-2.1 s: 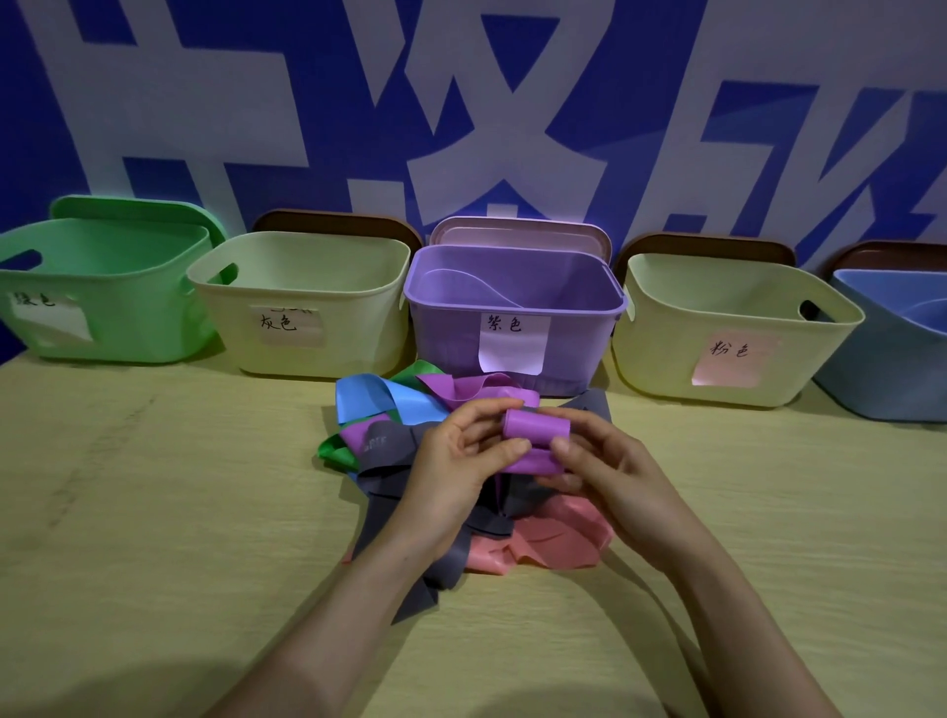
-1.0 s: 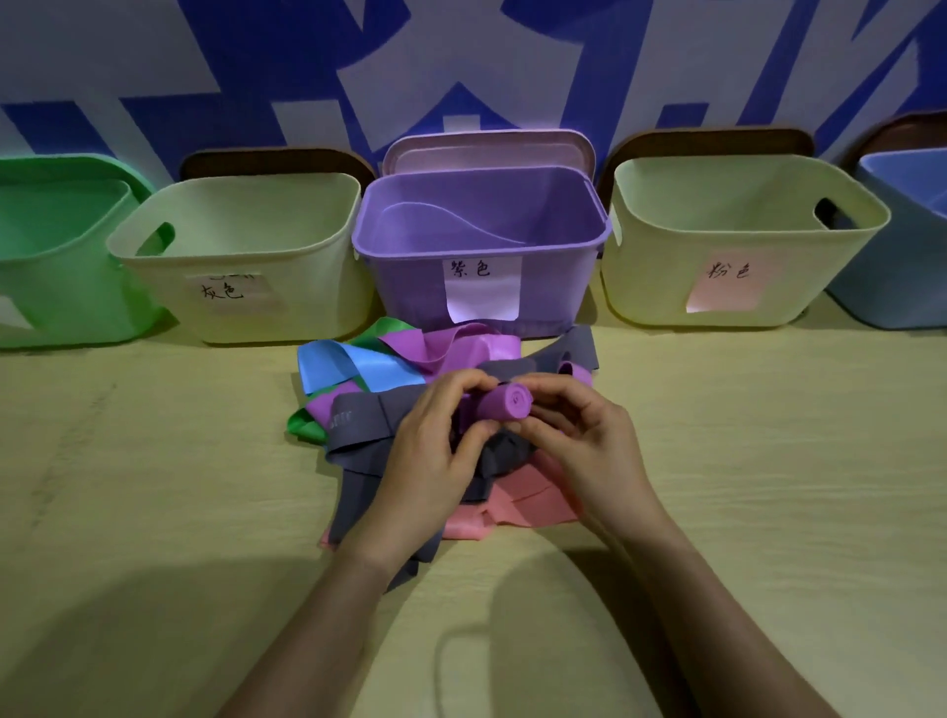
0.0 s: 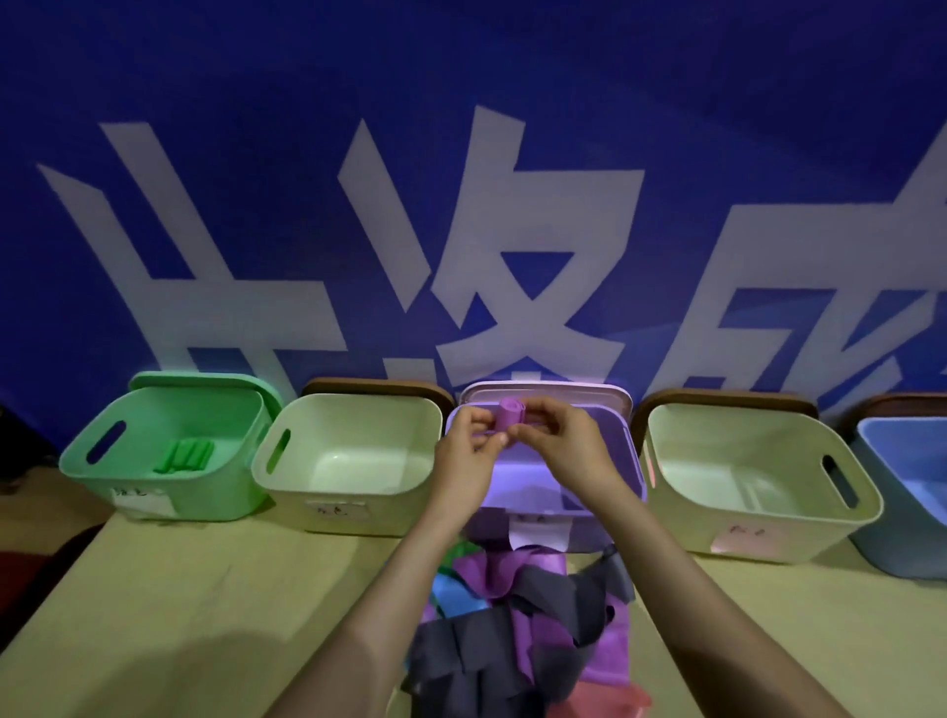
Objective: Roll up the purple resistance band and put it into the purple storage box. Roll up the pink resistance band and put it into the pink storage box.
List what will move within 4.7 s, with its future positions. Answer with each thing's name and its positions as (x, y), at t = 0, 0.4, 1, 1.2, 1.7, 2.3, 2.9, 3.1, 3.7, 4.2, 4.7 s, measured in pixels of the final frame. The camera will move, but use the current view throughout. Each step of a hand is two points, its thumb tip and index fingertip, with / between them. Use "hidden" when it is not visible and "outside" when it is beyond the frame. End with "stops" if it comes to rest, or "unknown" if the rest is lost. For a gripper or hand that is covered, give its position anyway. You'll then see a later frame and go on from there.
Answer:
purple resistance band: (509, 415) (499, 434) (484, 465) (483, 467) (486, 467) (481, 473) (481, 473) (481, 473) hidden hidden hidden
pink resistance band: (598, 702) (598, 702) (598, 702) (598, 702) (598, 702) (598, 702) (598, 702) (598, 702) outside (565, 649) (612, 601)
left hand: (504, 434)/(495, 422) (499, 450)/(508, 457) (487, 425)/(503, 453) (484, 422)/(495, 455) (485, 419)/(490, 457) (476, 396)/(481, 393) (573, 684)/(572, 660) outside/(572, 688) (555, 715)/(548, 706) (537, 612)/(551, 640) (611, 679)/(561, 596)
right hand: (511, 429)/(511, 412) (500, 446)/(505, 446) (479, 469)/(490, 469) (481, 468)/(494, 469) (499, 470)/(505, 474) (579, 387)/(578, 387) (630, 640)/(625, 611) (597, 685)/(611, 618) outside/(598, 711) (602, 624)/(597, 645) (653, 541)/(638, 563)

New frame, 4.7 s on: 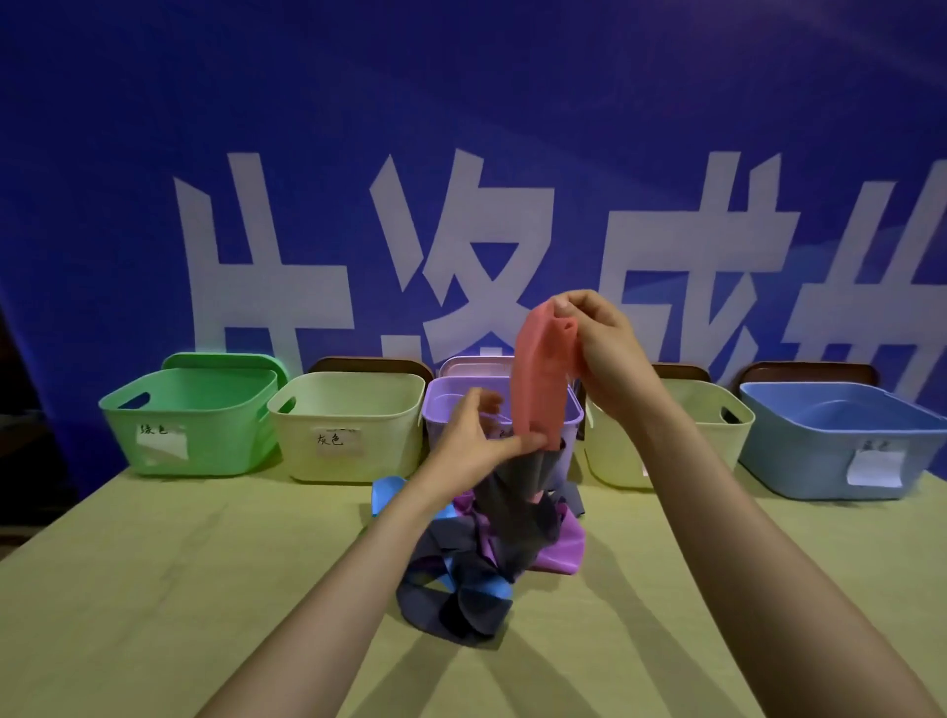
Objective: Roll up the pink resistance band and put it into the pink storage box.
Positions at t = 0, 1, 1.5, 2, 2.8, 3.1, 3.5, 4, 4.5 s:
pink resistance band: (542, 378) (508, 509) (495, 503) (477, 498) (482, 467) (497, 494) (490, 527) (486, 495) (518, 448)
dark gray resistance band: (518, 503) (547, 544) (545, 516) (510, 528) (486, 510) (497, 513) (464, 521) (478, 491) (439, 501)
left hand: (545, 435)/(512, 405) (510, 489)/(492, 510) (489, 448)/(488, 457) (460, 434)/(459, 450) (416, 452)/(418, 466) (415, 462)/(416, 474) (432, 460)/(433, 473) (429, 445)/(431, 457) (383, 448)/(386, 460)
right hand: (554, 301)/(546, 312) (531, 441)/(535, 438) (549, 436)/(545, 443) (517, 464)/(517, 468) (529, 438)/(523, 447) (549, 446)/(545, 441) (485, 557)/(471, 501) (516, 409)/(523, 408) (572, 364)/(576, 371)

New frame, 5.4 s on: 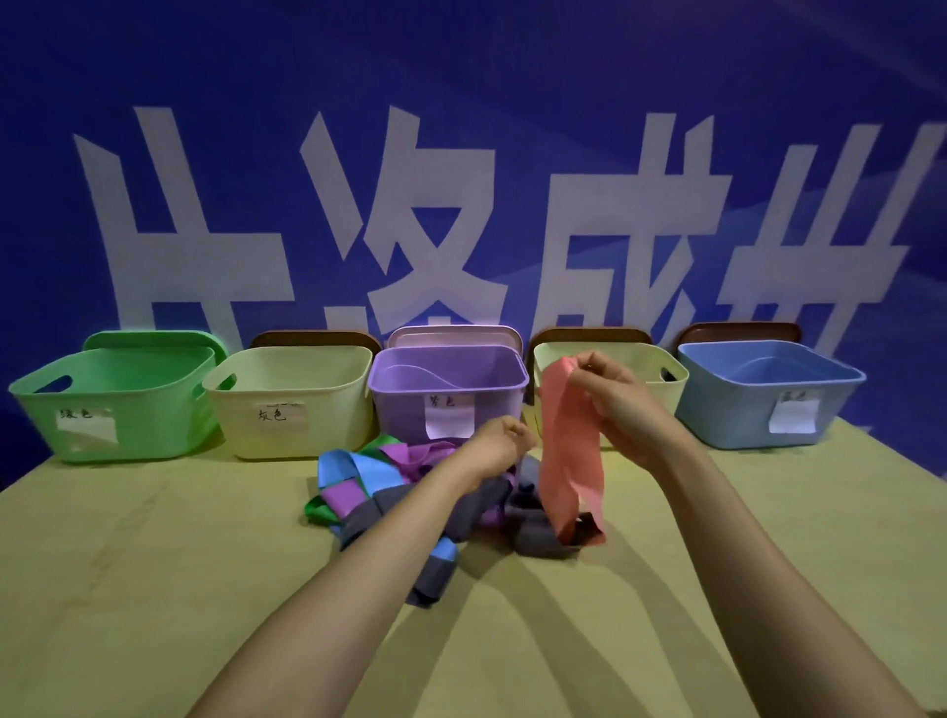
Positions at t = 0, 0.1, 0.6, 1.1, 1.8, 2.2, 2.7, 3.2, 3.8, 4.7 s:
pink resistance band: (570, 450) (569, 457) (526, 378) (510, 444) (466, 459) (468, 460) (490, 431) (481, 430) (459, 448) (475, 439)
dark gray resistance band: (536, 518) (532, 510) (532, 457) (560, 502) stops
left hand: (531, 437)/(540, 446) (537, 417)/(553, 436) (501, 378)/(506, 365) (441, 403)/(441, 405) (464, 358)/(456, 359) (462, 337)/(449, 333) (486, 492)/(484, 480) (425, 447)/(437, 465) (458, 370)/(455, 364) (494, 438)/(483, 415)
right hand: (564, 372)/(559, 375) (561, 373)/(556, 375) (570, 357)/(572, 363) (571, 382)/(573, 408) (480, 354)/(481, 358) (473, 331)/(476, 336) (512, 314)/(516, 315) (544, 324)/(535, 321) (482, 326)/(484, 324) (504, 328)/(488, 324)

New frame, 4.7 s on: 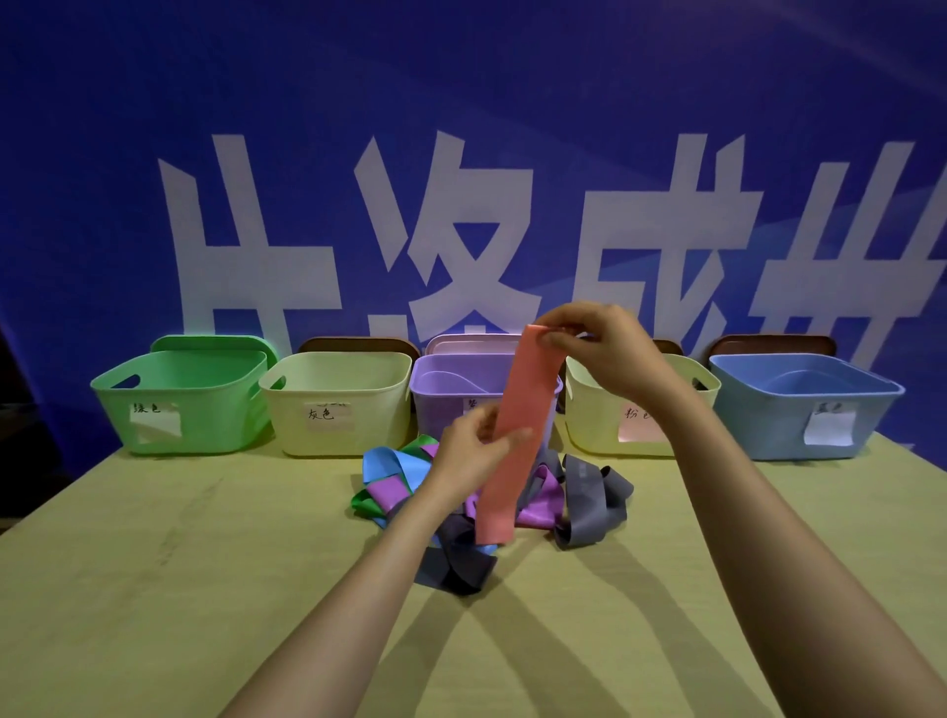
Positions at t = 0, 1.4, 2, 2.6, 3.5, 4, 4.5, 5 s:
pink resistance band: (518, 432) (514, 589) (514, 591) (510, 578) (511, 576) stops
left hand: (535, 432)/(524, 412) (509, 497)/(483, 479) (506, 470)/(510, 470) (505, 470)/(510, 474) (507, 485)/(507, 473) (500, 474)/(506, 480) (508, 490)/(509, 480) (506, 491)/(511, 485)
right hand: (547, 329)/(532, 325) (510, 462)/(508, 452) (518, 470)/(516, 464) (512, 480)/(506, 473) (515, 484)/(514, 475) (506, 493)/(510, 469) (515, 478)/(514, 480) (516, 487)/(519, 478)

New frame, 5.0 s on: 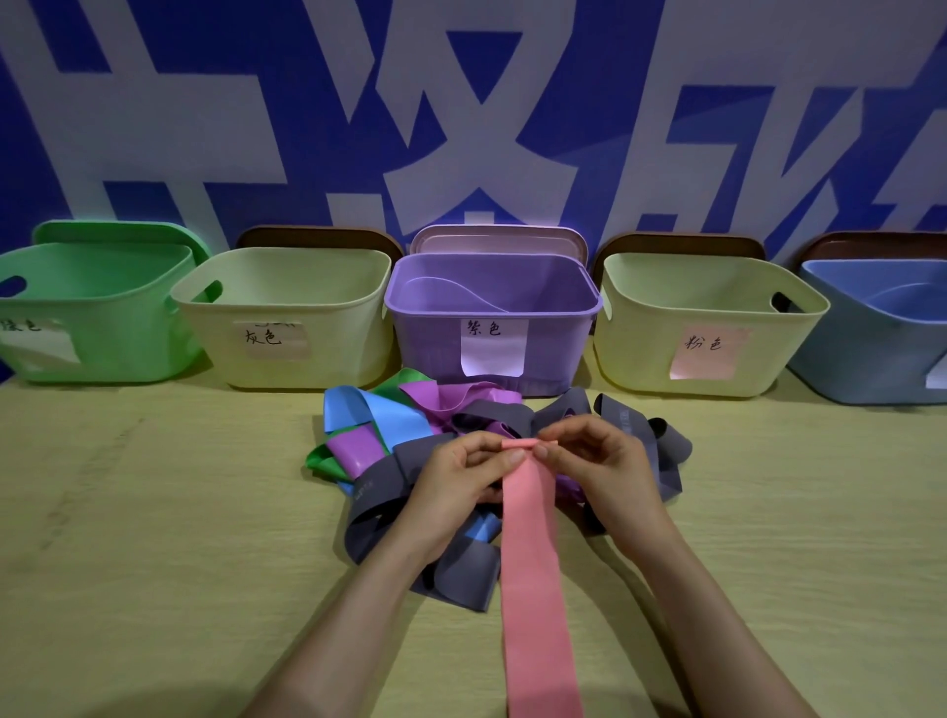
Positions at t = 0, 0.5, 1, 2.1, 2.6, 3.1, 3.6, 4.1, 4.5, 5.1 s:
pink resistance band: (533, 574) (532, 570) (534, 573) (530, 569) (536, 562) (534, 557) (529, 544) (530, 543) (534, 535) (526, 523)
right hand: (536, 453)/(541, 441) (519, 463)/(527, 431) (535, 447)/(531, 445) (522, 468)/(523, 437) (539, 441)/(532, 442) (537, 457)/(535, 439) (521, 473)/(525, 434) (537, 444)/(527, 452) (537, 460)/(533, 442) (522, 471)/(526, 434)

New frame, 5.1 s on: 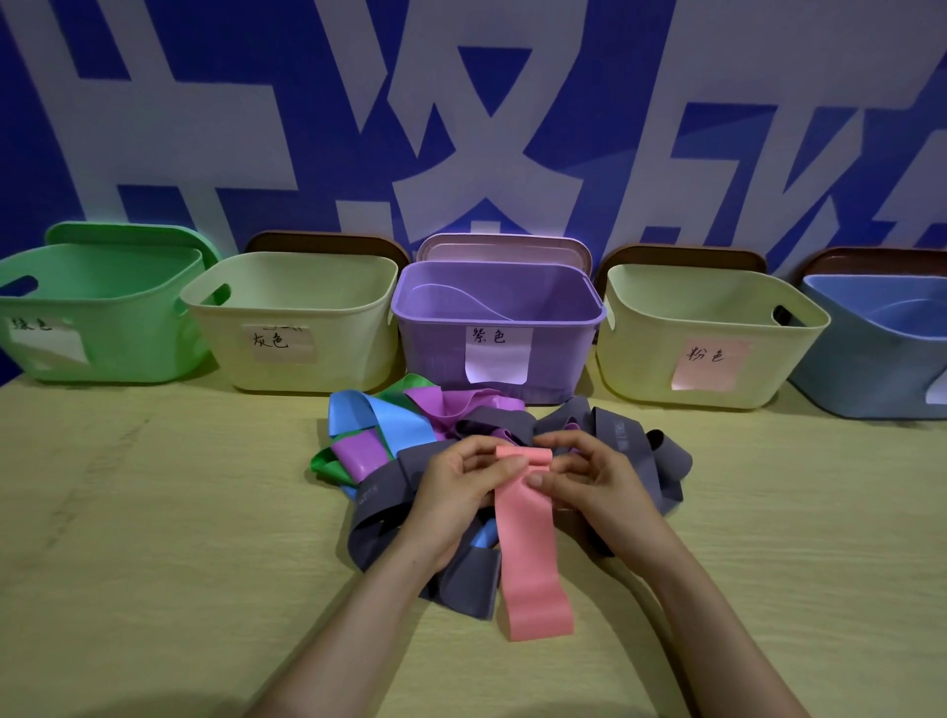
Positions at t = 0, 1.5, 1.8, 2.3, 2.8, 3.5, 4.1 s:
pink resistance band: (528, 530) (528, 505) (525, 499) (531, 497) (529, 493) (526, 484) (534, 471)
left hand: (522, 461)/(520, 449) (521, 460)/(520, 442) (523, 469)/(520, 437) (533, 479)/(535, 461) (527, 458)/(533, 457) (528, 471)/(520, 439) (528, 460)/(532, 448)
right hand: (525, 478)/(529, 442) (529, 474)/(531, 455) (535, 466)/(532, 455) (542, 466)/(542, 451) (531, 477)/(537, 439) (540, 454)/(531, 457) (542, 466)/(542, 440)

